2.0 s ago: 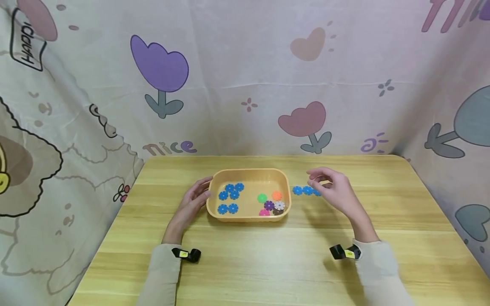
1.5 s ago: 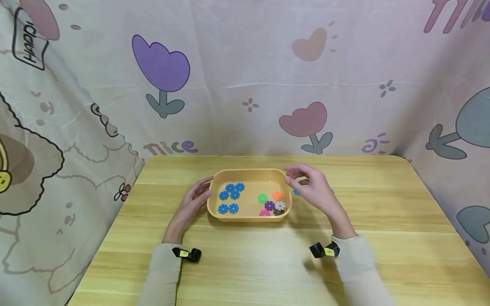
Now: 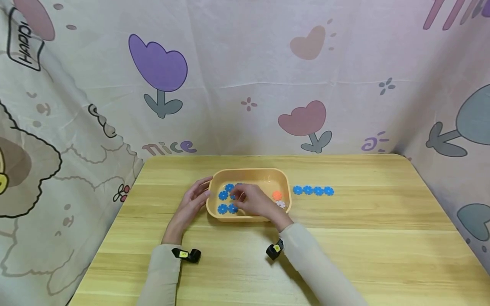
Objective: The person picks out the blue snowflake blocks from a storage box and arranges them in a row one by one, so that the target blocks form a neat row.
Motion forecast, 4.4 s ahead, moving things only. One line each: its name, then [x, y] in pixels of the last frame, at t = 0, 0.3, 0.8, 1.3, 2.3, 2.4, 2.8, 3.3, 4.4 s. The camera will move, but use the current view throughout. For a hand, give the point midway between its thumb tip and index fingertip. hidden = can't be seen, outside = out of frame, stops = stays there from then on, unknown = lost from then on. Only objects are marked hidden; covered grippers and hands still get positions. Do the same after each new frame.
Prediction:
blue snowflake block: [233, 208] [233, 208] [234, 206] [237, 196] [268, 188] [271, 187] [286, 185] [305, 181] [339, 183]
right hand: [226, 203] [225, 209] [228, 206] [230, 196] [261, 190] [264, 190] [281, 187] [300, 183] [337, 185]

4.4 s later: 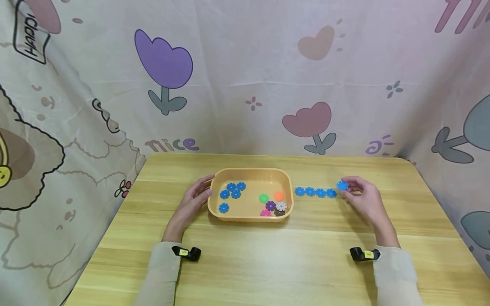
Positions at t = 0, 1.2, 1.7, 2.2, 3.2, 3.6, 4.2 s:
right hand: [340, 187] [339, 194] [340, 194] [341, 192] [318, 182] [304, 184] [270, 190]

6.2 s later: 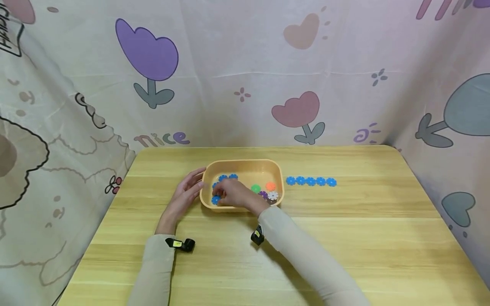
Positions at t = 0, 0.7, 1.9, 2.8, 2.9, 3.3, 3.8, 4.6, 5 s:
blue snowflake block: [216, 200] [217, 199] [234, 182] [253, 178] [256, 178] [267, 176] [281, 176] [313, 169] [333, 169]
right hand: [209, 201] [211, 198] [227, 182] [248, 181] [250, 180] [260, 179] [277, 178] [310, 170] [330, 169]

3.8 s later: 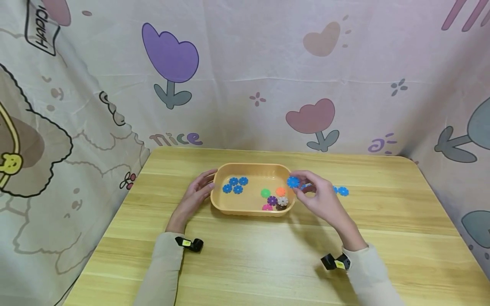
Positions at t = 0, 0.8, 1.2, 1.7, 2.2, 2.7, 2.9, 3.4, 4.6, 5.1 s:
blue snowflake block: [293, 182] [326, 177] [347, 178] [356, 188] [355, 193] stops
right hand: [289, 184] [323, 177] [343, 178] [354, 189] [353, 194] [353, 193] [353, 193] [356, 191] [326, 179] [303, 184]

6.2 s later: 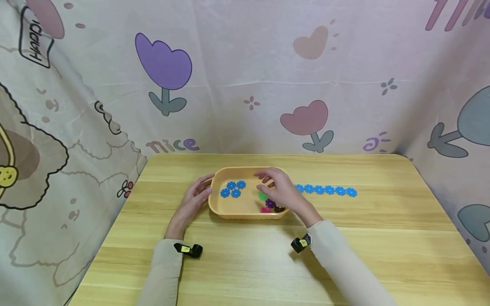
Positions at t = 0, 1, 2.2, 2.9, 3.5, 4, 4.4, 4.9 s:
blue snowflake block: [241, 184] [241, 184] [244, 191] [246, 186] [257, 185] [275, 183] [288, 181] [303, 183]
right hand: [251, 182] [236, 188] [238, 190] [239, 186] [251, 185] [270, 182] [284, 182] [299, 185]

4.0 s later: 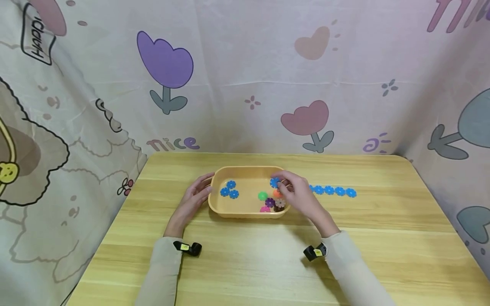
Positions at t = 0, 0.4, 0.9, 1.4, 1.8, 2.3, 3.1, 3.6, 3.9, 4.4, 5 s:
blue snowflake block: [275, 183] [288, 181] [302, 183] [323, 181] [338, 178] [358, 181] [364, 193] stops
right hand: [269, 182] [284, 181] [299, 184] [318, 182] [334, 179] [356, 182] [363, 193] [361, 194] [361, 194] [361, 193] [365, 187]

